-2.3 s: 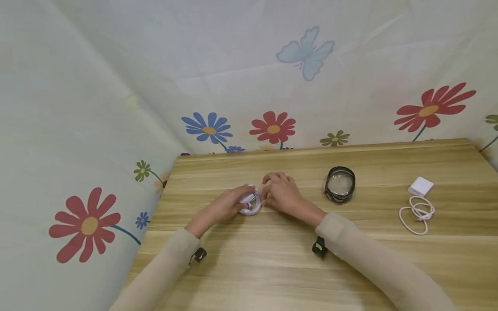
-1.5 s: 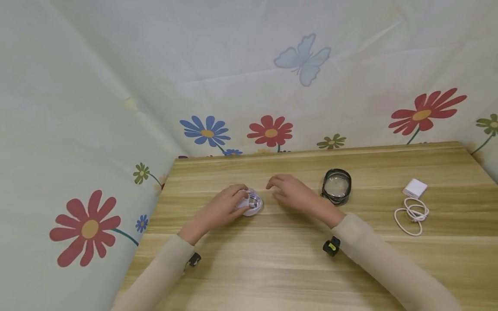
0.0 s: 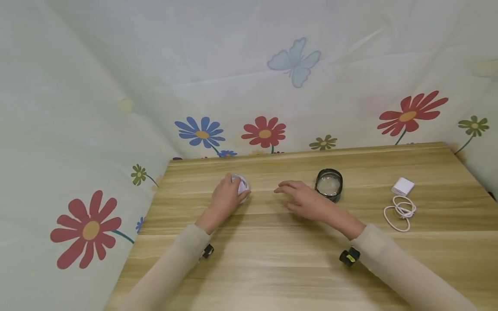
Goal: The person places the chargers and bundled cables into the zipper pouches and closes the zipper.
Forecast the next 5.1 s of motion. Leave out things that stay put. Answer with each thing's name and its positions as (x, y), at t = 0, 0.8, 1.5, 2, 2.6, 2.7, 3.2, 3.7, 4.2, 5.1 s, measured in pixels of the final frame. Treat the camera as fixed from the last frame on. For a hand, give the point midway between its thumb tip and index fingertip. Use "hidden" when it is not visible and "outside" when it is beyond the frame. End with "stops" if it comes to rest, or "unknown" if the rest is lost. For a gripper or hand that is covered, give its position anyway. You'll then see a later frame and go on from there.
coiled white cable: (400, 213) (399, 212) (398, 212) (397, 210) (396, 208) (396, 208) (397, 207) (393, 204) (362, 190) (340, 191)
left hand: (240, 186) (289, 189) (331, 187) stops
right hand: (274, 196) (349, 194) (383, 211) (381, 214) (383, 211) (384, 211) (388, 204) (385, 204) (360, 190) (329, 195)

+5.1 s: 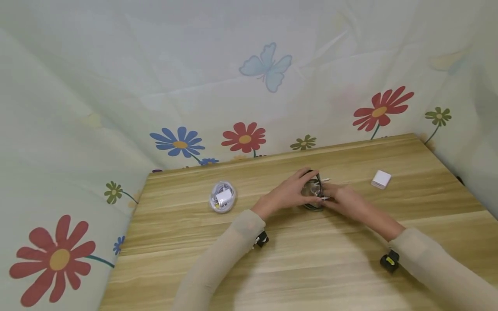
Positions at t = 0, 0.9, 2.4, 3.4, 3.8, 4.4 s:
coiled white cable: (322, 190) (322, 191) (313, 196) (314, 191) stops
right hand: (312, 194) (315, 191) (311, 187) (313, 177) (352, 168) (373, 179)

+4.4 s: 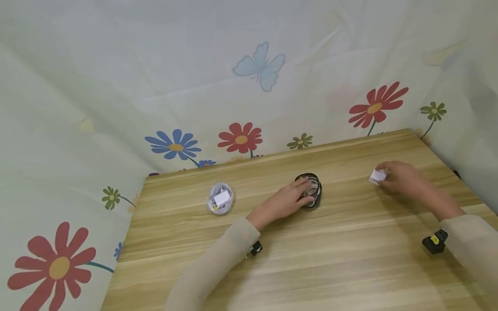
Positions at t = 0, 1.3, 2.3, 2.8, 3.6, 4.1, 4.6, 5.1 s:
white square charger: (378, 176) (364, 175) (346, 177) (336, 181) (319, 190) (311, 189) stops
right hand: (370, 176) (355, 175) (339, 178) (329, 183) (314, 187) (307, 188) (316, 190) (319, 193)

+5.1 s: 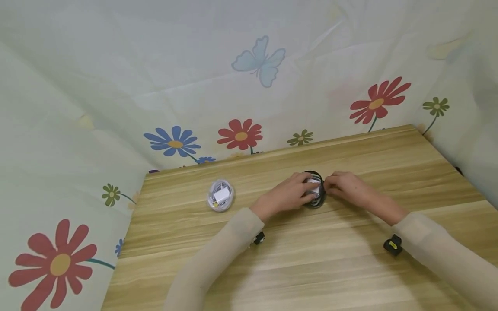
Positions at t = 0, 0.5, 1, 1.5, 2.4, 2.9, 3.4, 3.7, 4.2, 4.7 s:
black zipper pouch with clear lid: (313, 189) (314, 190) (316, 191) (316, 189) (318, 193) (319, 193) (322, 199) (316, 193) (311, 191) (310, 191)
left hand: (311, 189) (313, 190) (310, 188) (307, 185) (313, 189) (315, 193) (318, 198) (316, 191) (312, 190) (311, 187)
right hand: (319, 190) (322, 188) (313, 210) (320, 201) (328, 190) (330, 181) (329, 200) (325, 204) (320, 206) (320, 197)

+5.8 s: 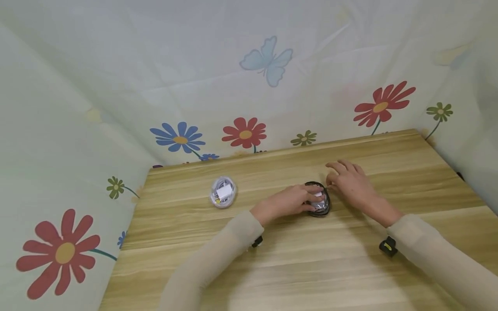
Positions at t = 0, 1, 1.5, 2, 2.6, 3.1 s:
black zipper pouch with clear lid: (316, 199) (310, 189) (309, 191) (309, 191) (307, 191) (300, 189)
left hand: (313, 203) (307, 191) (306, 193) (304, 193) (302, 194) (299, 186)
right hand: (323, 185) (315, 199) (322, 192) (321, 187) (314, 180) (309, 196)

